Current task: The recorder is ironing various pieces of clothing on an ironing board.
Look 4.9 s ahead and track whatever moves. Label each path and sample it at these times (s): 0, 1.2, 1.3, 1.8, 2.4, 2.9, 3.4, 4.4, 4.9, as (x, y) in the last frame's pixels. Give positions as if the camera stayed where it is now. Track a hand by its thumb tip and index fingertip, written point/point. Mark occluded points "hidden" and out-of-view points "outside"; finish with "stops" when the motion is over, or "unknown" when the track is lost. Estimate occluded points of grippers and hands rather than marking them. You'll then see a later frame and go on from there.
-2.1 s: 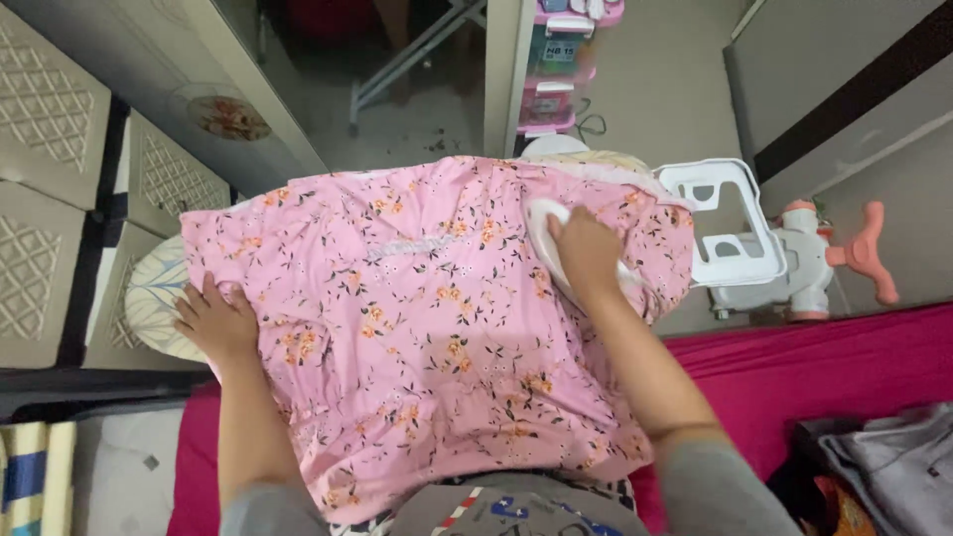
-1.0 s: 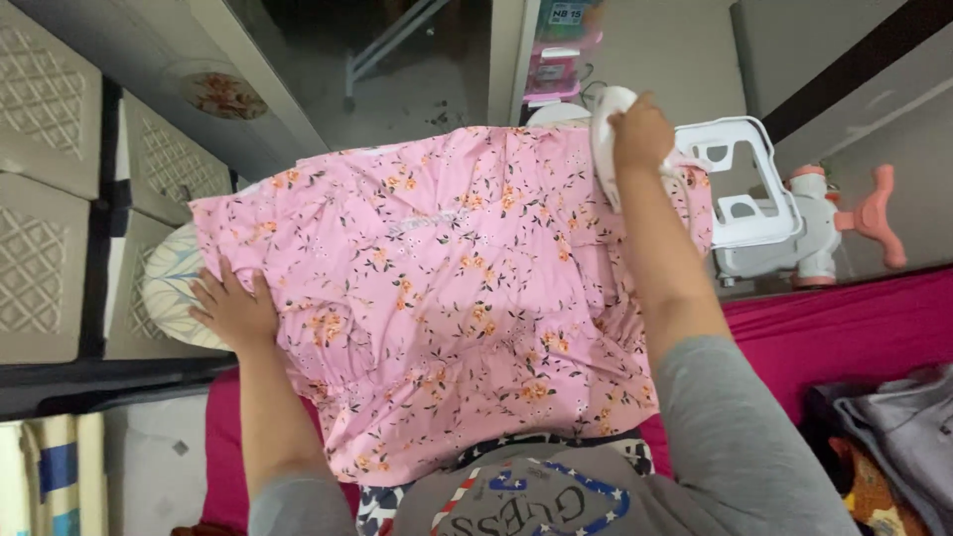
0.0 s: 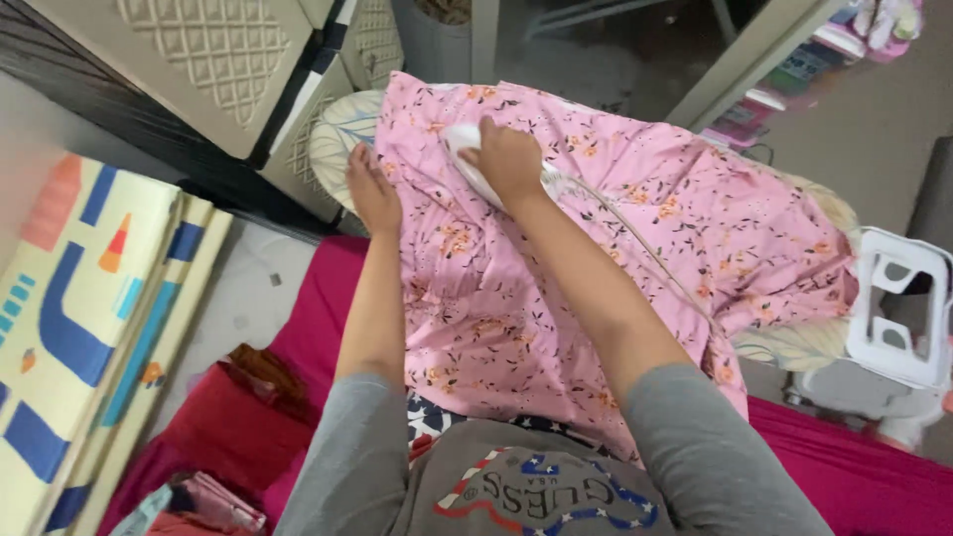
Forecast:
white clothes iron: (488, 167) (540, 165) (541, 167) (504, 174) (511, 132) (522, 225) (739, 280) outside (949, 353)
pink floral garment: (573, 246) (598, 258) (601, 260) (587, 252) (599, 240) (594, 273) stops
left hand: (373, 164)/(361, 144) (488, 199)/(465, 186) (495, 207)/(470, 200) (456, 228)/(448, 220) (469, 225)/(467, 221) (450, 175)/(447, 155) (471, 202)/(463, 164) (458, 196)/(444, 156) (408, 300)/(390, 291)
right hand: (458, 154)/(489, 136) (514, 146)/(552, 138) (513, 148)/(552, 139) (479, 182)/(496, 144) (469, 121)/(501, 106) (491, 234)/(511, 205) (699, 268)/(729, 251) (941, 321)/outside (938, 318)/outside

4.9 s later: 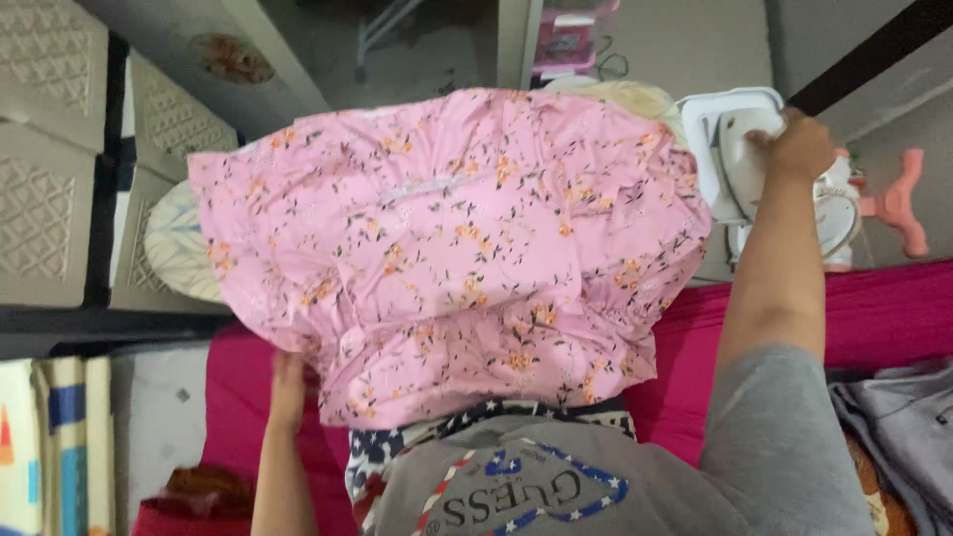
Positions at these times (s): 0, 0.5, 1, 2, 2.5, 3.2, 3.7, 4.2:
white clothes iron: (762, 164) (784, 143) (784, 143) (645, 206) (538, 255) (696, 225) (787, 135) (751, 32)
pink floral garment: (459, 250) (463, 250) (477, 210) (464, 177) (449, 183) (454, 172) stops
left hand: (294, 351)/(282, 349) (340, 418)/(341, 423) (247, 335)/(271, 327) (254, 251)/(243, 280) (252, 276)/(250, 266) (242, 281)/(189, 275) (359, 222)/(347, 207) (609, 338)/(690, 271)
right hand: (747, 137)/(784, 115) (655, 304)/(694, 293) (762, 258)/(758, 235) unknown

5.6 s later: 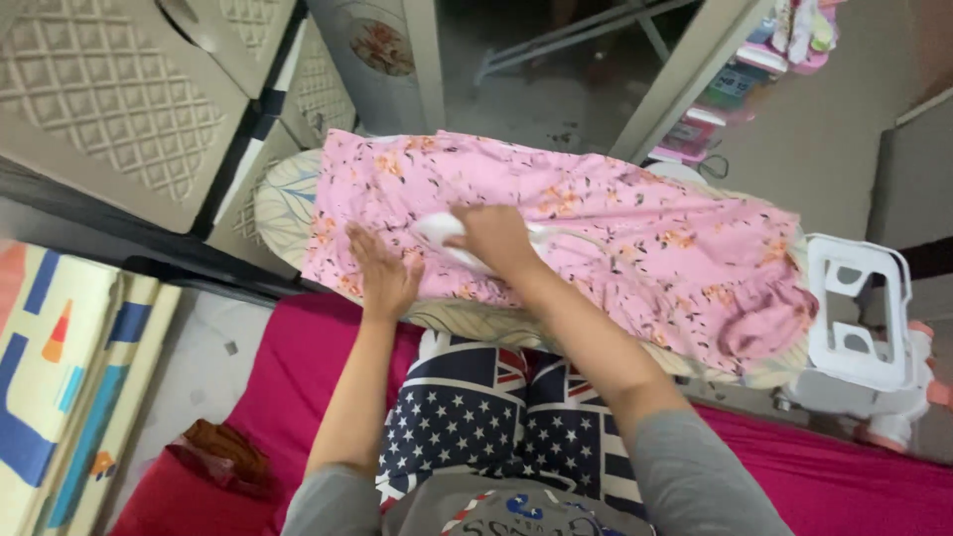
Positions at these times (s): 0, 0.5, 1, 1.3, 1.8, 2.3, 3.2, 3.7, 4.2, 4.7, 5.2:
white clothes iron: (469, 243) (415, 165) (515, 190) (580, 239) (725, 232) (779, 268) (945, 340) outside (634, 333) (587, 251) (619, 180)
pink floral garment: (554, 231) (554, 231) (554, 231) (554, 231) (554, 231) (554, 231) (603, 251) (639, 253) (679, 254) stops
left hand: (425, 263)/(370, 227) (432, 256)/(380, 214) (428, 249)/(398, 207) (431, 253)/(405, 211) (430, 251)/(404, 209) (425, 254)/(397, 213) (519, 177)/(519, 143) (721, 349)/(751, 317) (548, 332)/(556, 345) (548, 261)/(512, 235) (562, 284)/(563, 240)
right hand: (447, 242)/(462, 213) (398, 164)/(420, 141) (475, 180)/(504, 159) (530, 231)/(543, 195) (645, 197)/(684, 194) (682, 232)/(722, 214) (869, 261)/(916, 283) (909, 292)/(951, 312) (544, 284)/(565, 252) (522, 223)/(554, 205) (561, 158)/(598, 150)

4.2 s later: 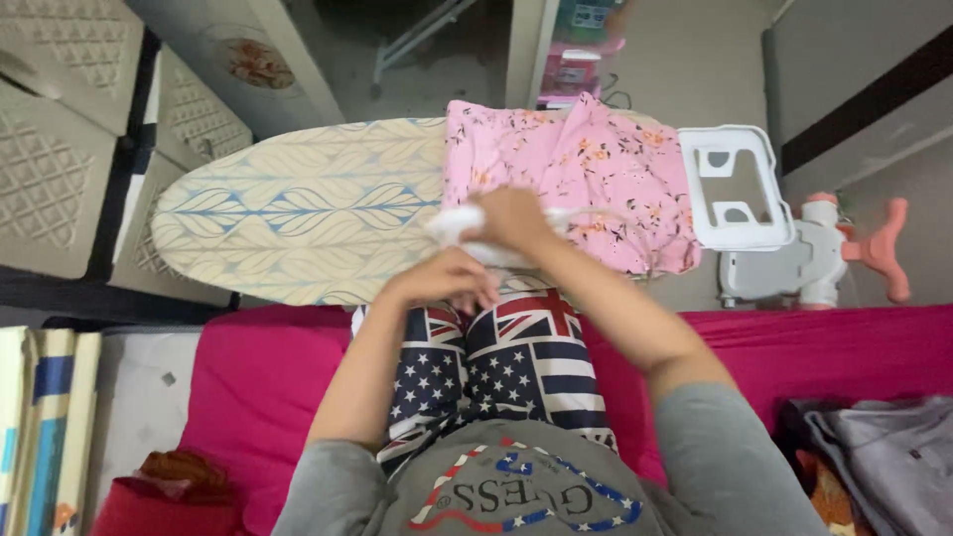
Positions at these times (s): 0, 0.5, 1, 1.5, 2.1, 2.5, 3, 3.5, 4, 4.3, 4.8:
white clothes iron: (485, 235) (451, 179) (484, 114) (517, 171) (556, 143) (561, 115) (607, 131) (675, 159) (678, 219) (636, 254) (679, 255)
pink floral garment: (569, 182) (569, 182) (569, 182) (569, 182) (569, 182) (569, 182) (569, 182) (569, 182) (560, 175) (562, 173) (451, 197)
left hand: (481, 280)/(493, 292) (469, 214)/(424, 196) (492, 234)/(481, 191) (489, 230)/(468, 184) (502, 236)/(507, 190) (498, 236)/(512, 202) (495, 238)/(508, 204) (496, 237)/(506, 204) (473, 192)/(443, 175) (480, 183)/(475, 177) (353, 192)/(347, 160)
right hand: (467, 236)/(482, 201) (436, 183)/(463, 158) (465, 113)/(497, 96) (512, 183)/(544, 155) (530, 159)/(564, 139) (523, 119)/(556, 100) (590, 102)/(605, 101) (656, 132)/(697, 128) (639, 213)/(671, 198) (586, 256)/(616, 230) (644, 214)/(692, 204)

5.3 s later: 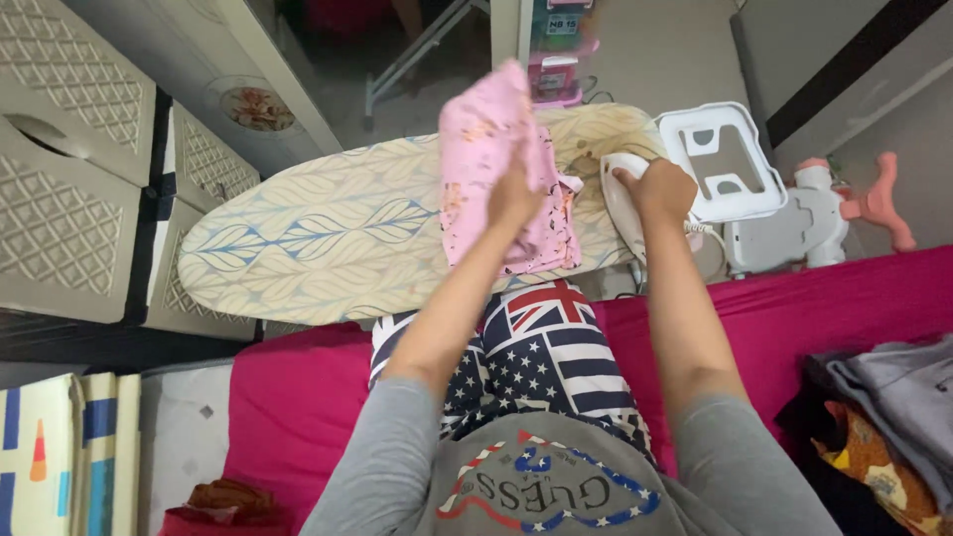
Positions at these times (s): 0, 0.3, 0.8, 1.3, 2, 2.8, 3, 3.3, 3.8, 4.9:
white clothes iron: (637, 208) (668, 193) (668, 193) (668, 193) (637, 188) (429, 238) (455, 241) (494, 242) (431, 191) (486, 116)
pink floral garment: (499, 179) (506, 193) (515, 186) (523, 180) (491, 170) stops
left hand: (540, 191)/(513, 140) (555, 218)/(535, 176) (555, 238)/(540, 198) (539, 236)/(534, 203) (571, 281)/(577, 243) (342, 224)/(315, 213) (346, 221)/(321, 210) (354, 220)/(327, 205) (489, 214)/(436, 182) (505, 231)/(471, 184)
right hand: (611, 175)/(650, 182) (591, 189)/(611, 159) (576, 147)/(566, 148) (581, 120)/(578, 114) (633, 175)/(666, 159) (450, 244)/(459, 216) (495, 243)/(510, 220) (543, 235)/(561, 213) (447, 186)/(455, 163) (482, 103)/(512, 95)

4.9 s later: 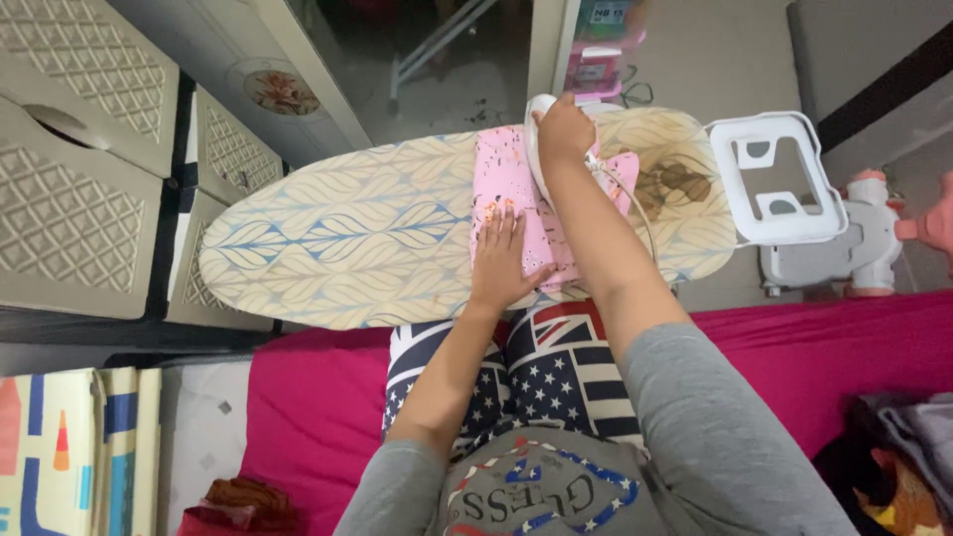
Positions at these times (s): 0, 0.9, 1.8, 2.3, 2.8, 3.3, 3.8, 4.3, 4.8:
white clothes iron: (551, 149) (609, 163) (595, 200) (664, 187) (685, 192) (682, 191) (687, 196) (693, 197) (698, 193)
pink floral garment: (536, 205) (536, 205) (536, 205) (536, 205) (580, 151) (470, 188) (458, 218) (430, 210) (431, 212)
left hand: (554, 265)/(519, 211) (553, 263)/(523, 210) (555, 272)/(517, 215) (562, 282)/(567, 236) (527, 116)/(519, 99) (388, 235)/(365, 237) (545, 256)/(505, 229) (495, 234)/(466, 225) (535, 261)/(513, 228)
right hand: (532, 114)/(566, 107) (594, 123)/(633, 118) (574, 177)/(605, 161) (646, 150)/(684, 146) (669, 155)/(712, 158) (669, 159)/(711, 161) (672, 160)/(714, 161) (676, 158)/(720, 163) (681, 155)/(723, 158)

